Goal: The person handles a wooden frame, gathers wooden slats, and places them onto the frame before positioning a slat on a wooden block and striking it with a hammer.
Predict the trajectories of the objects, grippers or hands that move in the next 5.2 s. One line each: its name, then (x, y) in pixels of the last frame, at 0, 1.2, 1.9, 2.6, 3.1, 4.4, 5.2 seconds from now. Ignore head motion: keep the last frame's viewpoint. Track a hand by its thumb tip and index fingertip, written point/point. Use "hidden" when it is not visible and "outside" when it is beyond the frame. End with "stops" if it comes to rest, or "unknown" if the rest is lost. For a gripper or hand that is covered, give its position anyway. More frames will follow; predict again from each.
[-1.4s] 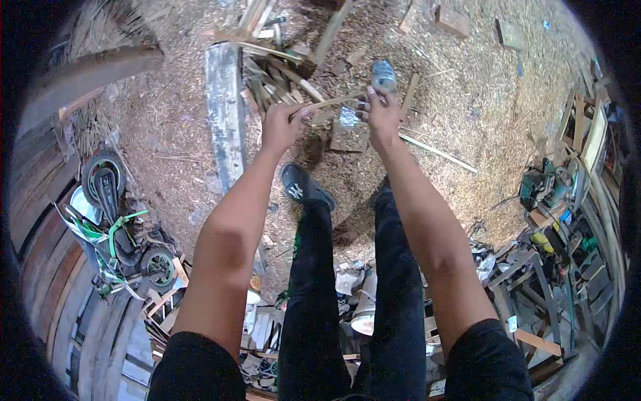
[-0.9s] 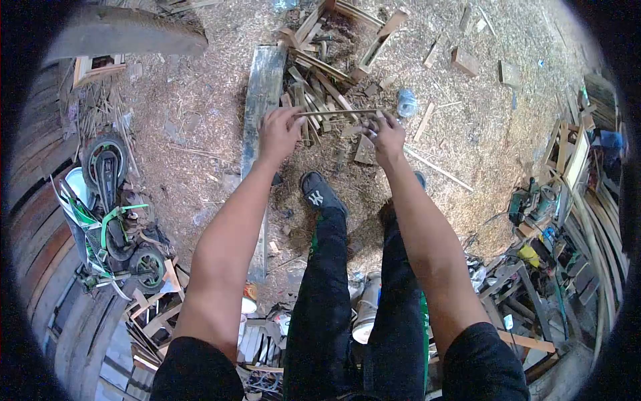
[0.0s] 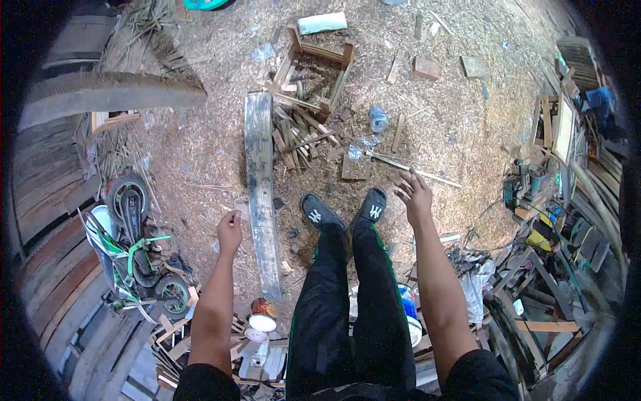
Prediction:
wooden stool frame: (312, 72) (312, 72) (312, 72) (312, 72) (310, 73) (330, 64) (344, 70)
thin brown wooden slat: (393, 163) (414, 174) (342, 137) (308, 142) stops
left hand: (238, 215)/(238, 212) (209, 107)/(212, 100) (187, 101)/(191, 95) (266, 96)/(267, 83) (272, 91)/(273, 77) (285, 48)/(294, 41) (313, 45)/(317, 47)
right hand: (414, 174)/(411, 169) (412, 164)/(414, 156) (313, 122)/(322, 115) (324, 110)/(340, 98) (326, 104)/(336, 95) (366, 61)/(383, 52) (379, 70)/(376, 74)

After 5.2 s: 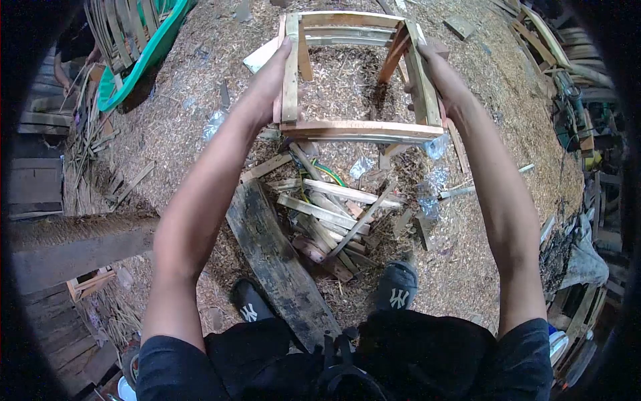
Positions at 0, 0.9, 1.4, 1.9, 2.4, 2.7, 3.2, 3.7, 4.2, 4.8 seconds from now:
thin brown wooden slat: (361, 221) (361, 221) (361, 221) (351, 233) (379, 220) (364, 211) stops
pale curved wooden slat: (322, 214) (322, 214) (322, 214) (320, 212) (320, 208) (314, 206) (338, 29) (341, 17) (348, 17) (357, 26)
left hand: (292, 40)/(296, 59) (219, 110)/(223, 110) (237, 244)/(229, 226) (289, 208)/(293, 196) (276, 208)/(283, 199) (277, 209)/(276, 197) (282, 24)/(281, 21) (299, 12)/(291, 13) (297, 12)/(294, 15) (289, 20)/(285, 21)
right hand: (419, 43)/(407, 61) (453, 87)/(434, 91) (423, 193)/(425, 171) (357, 231)/(354, 219) (366, 214)/(369, 208) (353, 234)/(336, 207) (397, 46)/(382, 25) (381, 24)/(382, 13) (396, 21)/(399, 15) (419, 30)/(427, 27)

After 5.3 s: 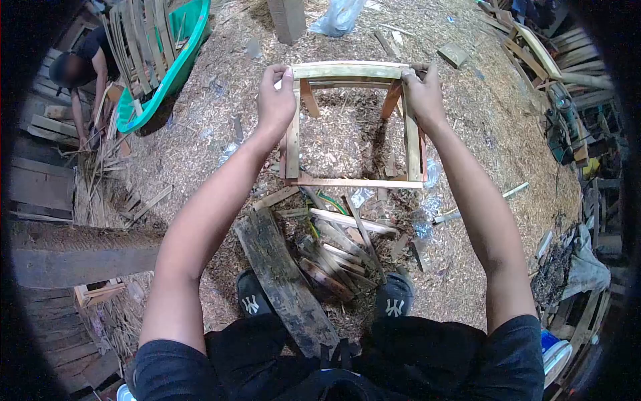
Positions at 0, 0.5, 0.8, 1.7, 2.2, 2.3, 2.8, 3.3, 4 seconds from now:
pale curved wooden slat: (351, 69) (348, 69) (348, 68) (350, 64) (350, 62) (350, 62) (352, 58) (352, 55) (354, 60)
left hand: (287, 72)/(287, 70) (287, 70)/(288, 69) (286, 70)/(289, 68) (293, 60)/(296, 58) (291, 59)/(289, 59) (292, 58)/(291, 57) (292, 56)/(292, 57) (290, 52)/(294, 53) (295, 56)/(295, 53)

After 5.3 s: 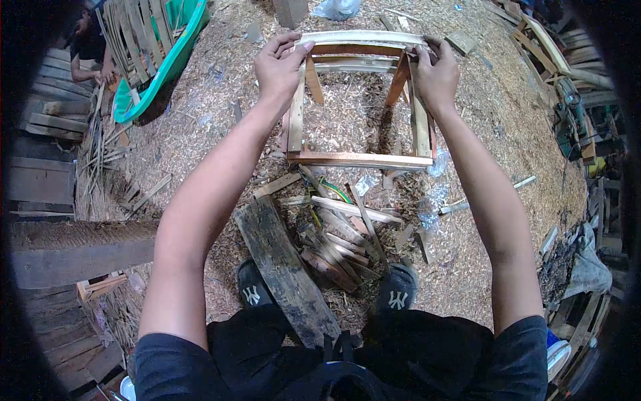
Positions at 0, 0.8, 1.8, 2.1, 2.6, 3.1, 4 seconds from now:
left hand: (310, 44)/(300, 35) (316, 47)/(306, 40) (318, 49)/(312, 42) (317, 48)/(312, 43) stops
right hand: (421, 47)/(426, 38) (435, 57)/(441, 30) (438, 45)/(431, 35) (436, 44)/(430, 35) (429, 41)/(426, 36) (424, 43)/(424, 39) (415, 42)/(422, 39)

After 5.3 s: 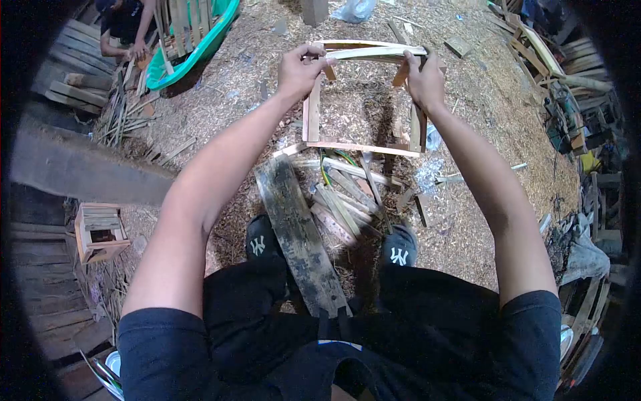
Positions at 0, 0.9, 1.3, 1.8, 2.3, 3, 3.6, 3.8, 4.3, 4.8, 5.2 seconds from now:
wooden stool frame: (365, 98) (366, 126) (363, 122) (363, 114) stops
pale curved wooden slat: (374, 51) (375, 64) (370, 61) (368, 54) stops
left hand: (332, 61)/(322, 57) (325, 63)/(317, 55) (317, 63)/(310, 55) (318, 56)/(310, 49) stops
right hand: (408, 52)/(428, 47) (420, 85)/(438, 72) (413, 78)/(431, 65) (412, 67)/(424, 51) (417, 64)/(426, 50) unknown

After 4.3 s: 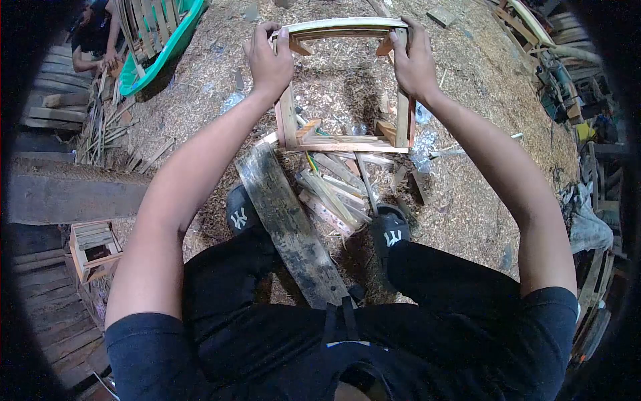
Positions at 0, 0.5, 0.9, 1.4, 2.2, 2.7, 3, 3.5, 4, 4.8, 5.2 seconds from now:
left hand: (287, 32)/(277, 27) (288, 32)/(276, 26) (286, 32)/(277, 28) (287, 32)/(278, 26) (285, 33)/(278, 25) (283, 34)/(278, 25) (281, 33)/(278, 24) (280, 34)/(273, 18) (292, 40)/(263, 13) (292, 48)/(264, 13) (289, 48)/(268, 12)
right hand: (394, 34)/(406, 17) (393, 34)/(405, 16) (393, 33)/(406, 17) (403, 32)/(405, 16) stops

